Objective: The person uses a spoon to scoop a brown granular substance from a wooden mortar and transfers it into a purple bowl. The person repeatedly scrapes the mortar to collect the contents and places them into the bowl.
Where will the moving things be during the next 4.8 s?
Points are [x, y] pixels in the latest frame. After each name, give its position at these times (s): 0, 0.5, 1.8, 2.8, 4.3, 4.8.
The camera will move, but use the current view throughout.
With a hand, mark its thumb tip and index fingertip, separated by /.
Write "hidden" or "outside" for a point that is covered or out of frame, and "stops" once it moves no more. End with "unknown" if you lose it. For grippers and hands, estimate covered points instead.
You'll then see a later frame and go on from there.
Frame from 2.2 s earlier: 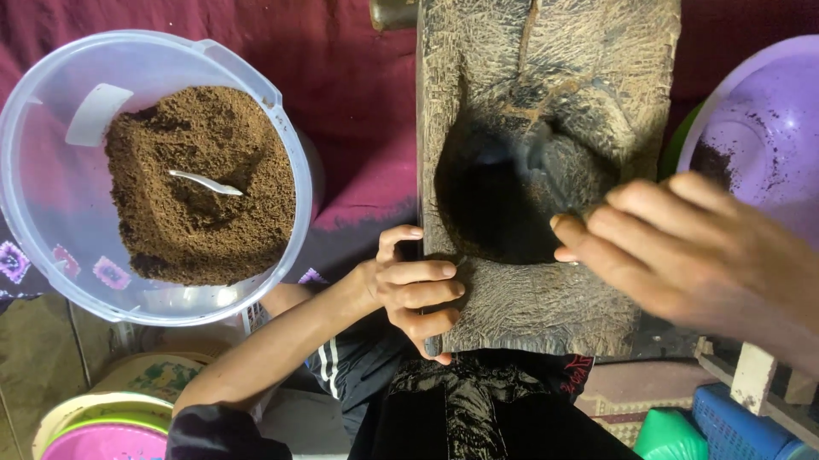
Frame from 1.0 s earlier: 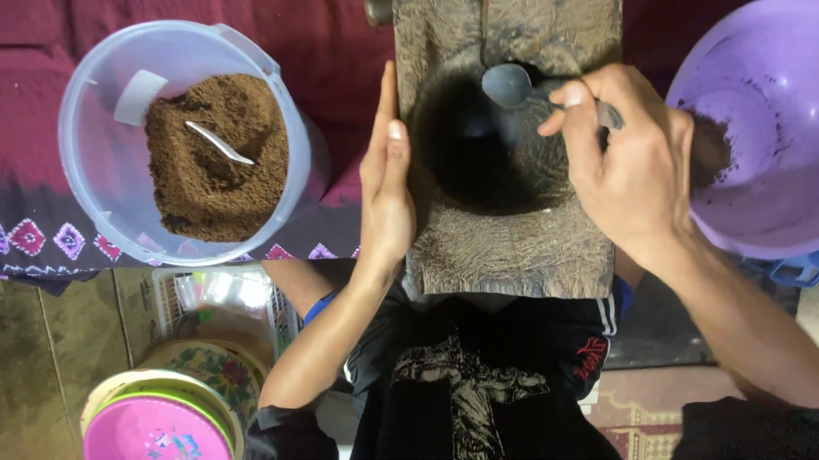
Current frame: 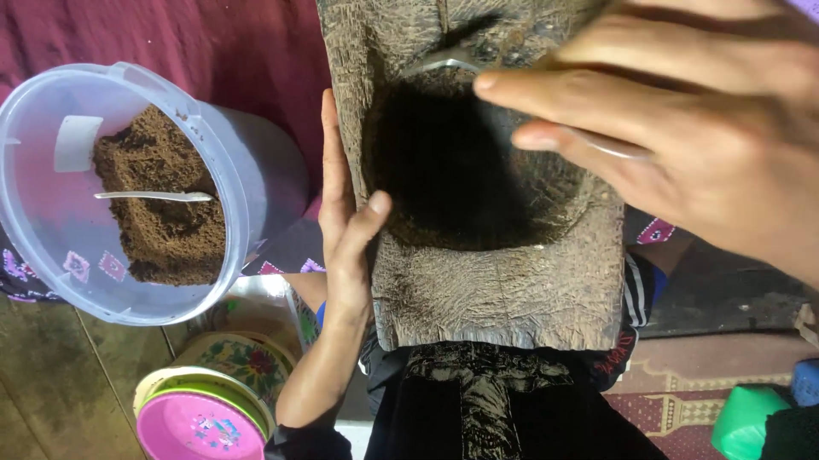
metal spoon: [499, 82] [487, 103] [641, 163] [633, 159] [641, 85] [649, 102]
wooden mortar block: [480, 153] [484, 152] [522, 147] [633, 115] [624, 114] [625, 116]
left hand: [380, 190]/[323, 98] [386, 197]/[325, 100] [446, 210]/[378, 90] [624, 182]/[552, 54] [590, 171]/[549, 77] [594, 175]/[561, 81]
right hand: [509, 159]/[476, 119] [504, 141]/[472, 131] [659, 189]/[641, 165] [655, 188]/[630, 159] [661, 117]/[644, 95] [672, 136]/[666, 110]

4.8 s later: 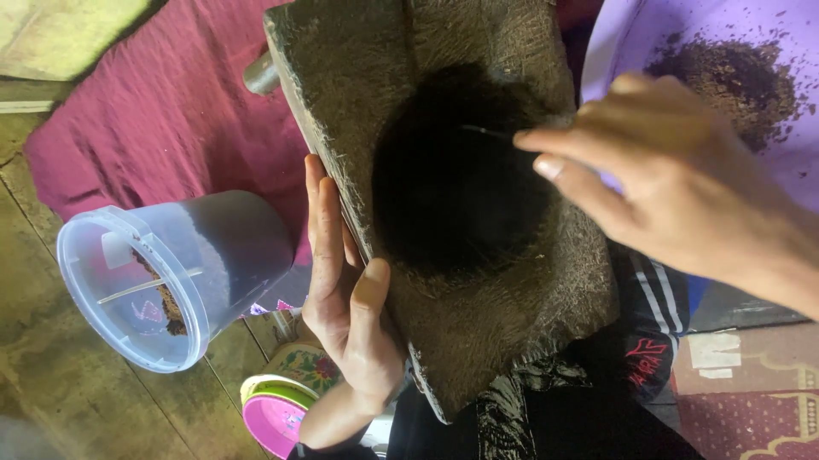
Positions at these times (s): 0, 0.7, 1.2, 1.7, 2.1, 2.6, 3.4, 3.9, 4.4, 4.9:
metal spoon: [514, 138] [531, 207] [623, 216] outside outside [641, 257] [327, 315] [325, 330] [308, 336] [319, 317]
wooden mortar block: [448, 179] [457, 194] [461, 201] [464, 196] [460, 201] [420, 245] [331, 252] [321, 264] [317, 264] [314, 263]
left hand: [379, 263]/[325, 188] [382, 265]/[325, 188] [385, 268]/[322, 188] [421, 263]/[314, 179] [434, 273]/[314, 170] [390, 292]/[288, 194] [300, 281]/[209, 212] [290, 284]/[213, 219] [285, 286]/[210, 221] [279, 287]/[210, 220]
right hand: [551, 168]/[533, 144] [566, 216]/[537, 203] [695, 227]/[649, 210] outside outside [702, 290]/[689, 260] [347, 337]/[337, 320] [358, 351]/[331, 336] [355, 369]/[324, 355] [379, 354]/[338, 350]

